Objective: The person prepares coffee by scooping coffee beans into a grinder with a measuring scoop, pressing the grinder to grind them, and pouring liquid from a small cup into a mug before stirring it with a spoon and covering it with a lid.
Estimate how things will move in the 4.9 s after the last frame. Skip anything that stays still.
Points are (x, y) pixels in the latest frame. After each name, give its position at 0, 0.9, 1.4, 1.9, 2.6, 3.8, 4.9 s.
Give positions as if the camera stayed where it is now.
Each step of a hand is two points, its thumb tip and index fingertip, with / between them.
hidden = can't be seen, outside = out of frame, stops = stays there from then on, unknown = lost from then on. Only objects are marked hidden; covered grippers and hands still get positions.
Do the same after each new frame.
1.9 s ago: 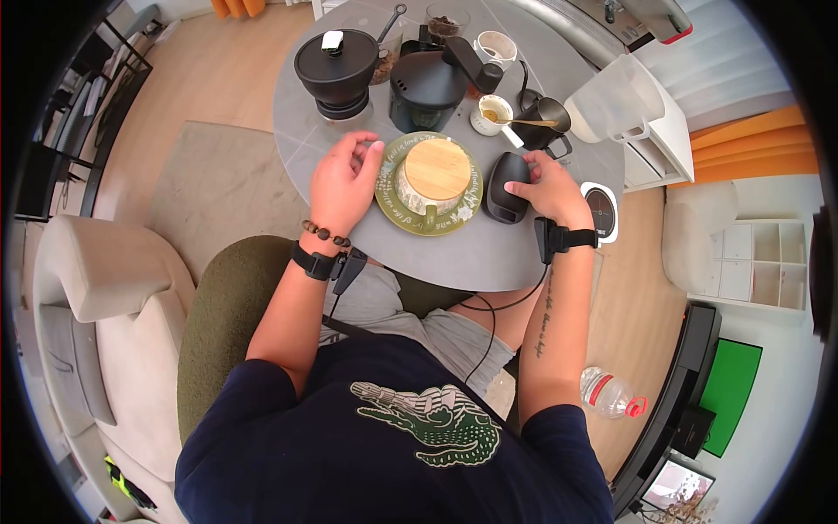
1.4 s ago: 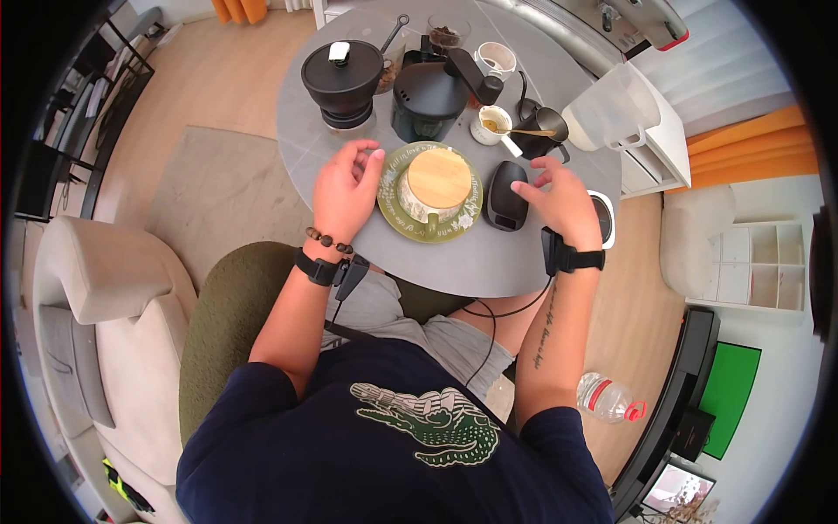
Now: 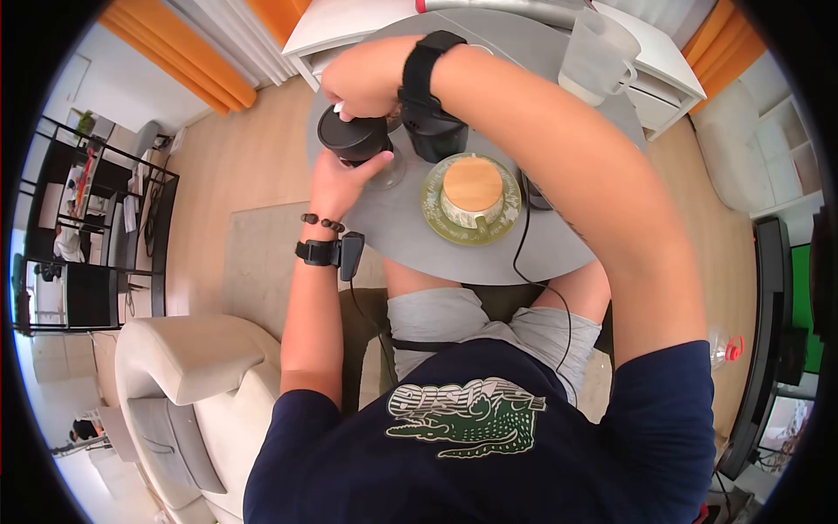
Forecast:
right hand: (352, 115)/(359, 104) (333, 108)/(362, 96) (355, 116)/(347, 113) (351, 116)/(350, 112) (356, 109)/(345, 107) (326, 158)/(304, 128) (343, 192)/(336, 158)

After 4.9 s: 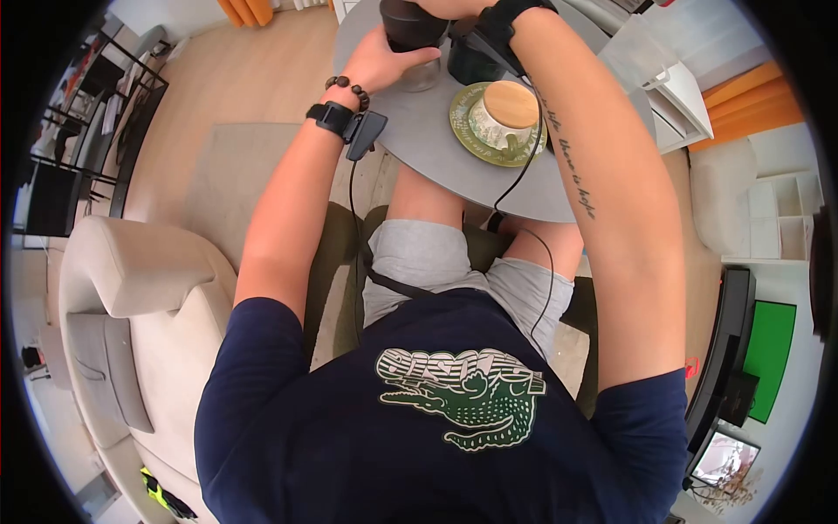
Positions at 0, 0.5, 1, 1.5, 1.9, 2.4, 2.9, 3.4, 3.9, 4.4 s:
right hand: (418, 42)/(418, 15) (400, 1)/(412, 3) (427, 6)/(427, 9) outside outside outside outside/(428, 1) outside outside outside

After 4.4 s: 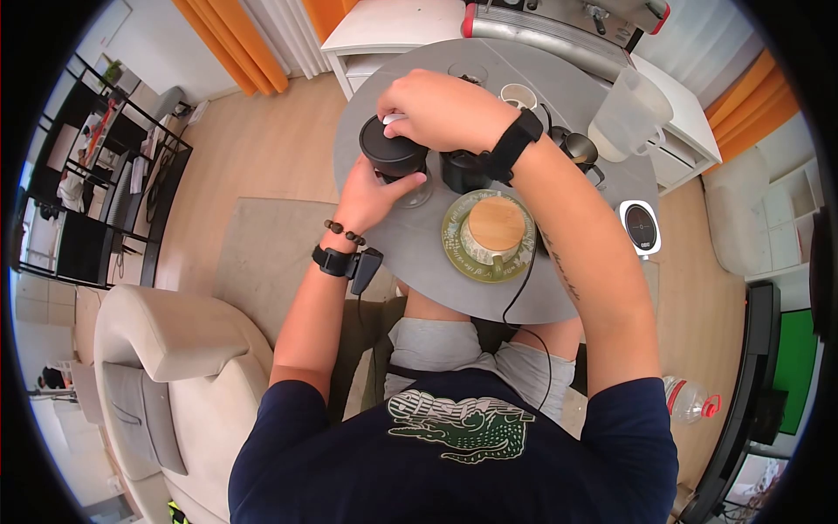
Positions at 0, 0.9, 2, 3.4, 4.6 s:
black manual coffee grinder with glass base: (399, 165) (406, 166) (406, 161) (415, 183) (414, 187)
round black grinder lid: (393, 139) (393, 139) (393, 139) (413, 157) (407, 149)
small white grinder cap: (393, 119) (396, 81) (557, 273) hidden hidden
left hand: (423, 181)/(401, 150) (419, 162)/(385, 121) (416, 156)/(382, 112) (426, 205)/(421, 172) (435, 203)/(423, 174)
right hand: (397, 128)/(396, 117) (399, 89)/(396, 83) (549, 279)/(558, 266) (458, 188)/(467, 149) (411, 192)/(392, 137)

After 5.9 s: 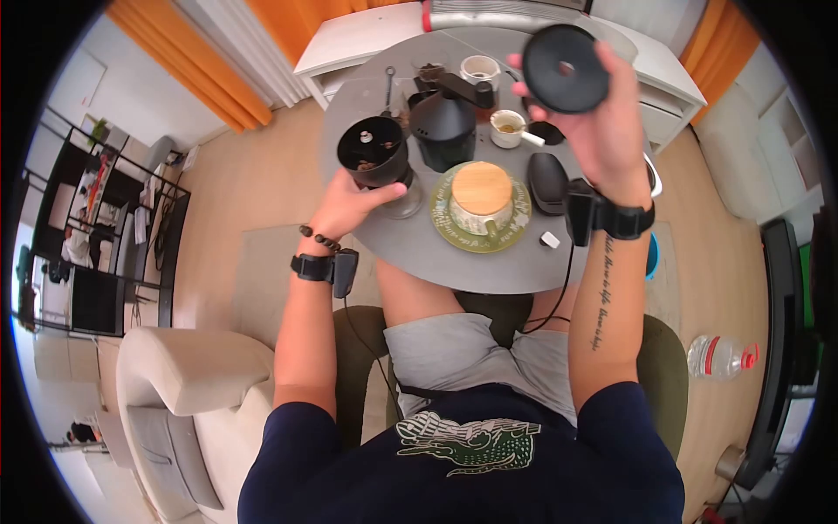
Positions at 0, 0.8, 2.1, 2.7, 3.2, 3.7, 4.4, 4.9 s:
round black grinder lid: (566, 69) (592, 225) (577, 236) stops
right hand: (593, 45)/(527, 44) (602, 220)/(610, 200) (543, 97)/(535, 71) (376, 65)/(368, 53) (393, 84)/(392, 78) (386, 75)/(386, 78) (386, 84)/(389, 87) (406, 59)/(409, 65)

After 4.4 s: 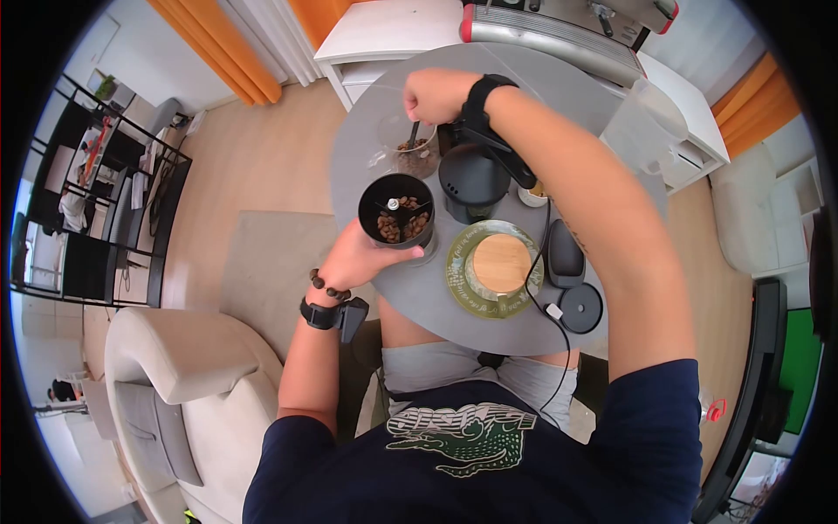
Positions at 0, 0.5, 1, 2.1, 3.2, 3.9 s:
black long-handled measuring scoop: (412, 136) (424, 118) (425, 110) (432, 156) stops
right hand: (416, 116)/(418, 118) (442, 90)/(444, 95) (452, 81)/(454, 88) (463, 117)/(463, 126) (460, 128)/(464, 128) (465, 128)/(467, 126)

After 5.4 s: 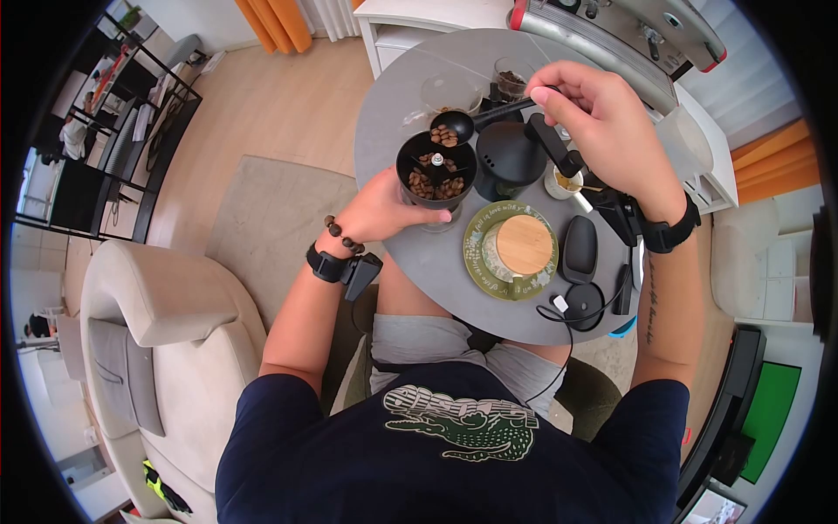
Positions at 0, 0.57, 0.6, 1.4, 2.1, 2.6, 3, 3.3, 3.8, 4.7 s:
black long-handled measuring scoop: (481, 118) (457, 130) (457, 130) (453, 137) (479, 67) (459, 101) (457, 104) (461, 96) (481, 86) (493, 126)
right hand: (534, 95)/(533, 98) (513, 103)/(515, 104) (513, 104)/(515, 104) (505, 115)/(505, 108) (524, 56)/(523, 52) (465, 77)/(465, 72) (467, 88)/(464, 90) (477, 71)/(478, 73) (511, 61)/(508, 65) (549, 93)/(544, 99)

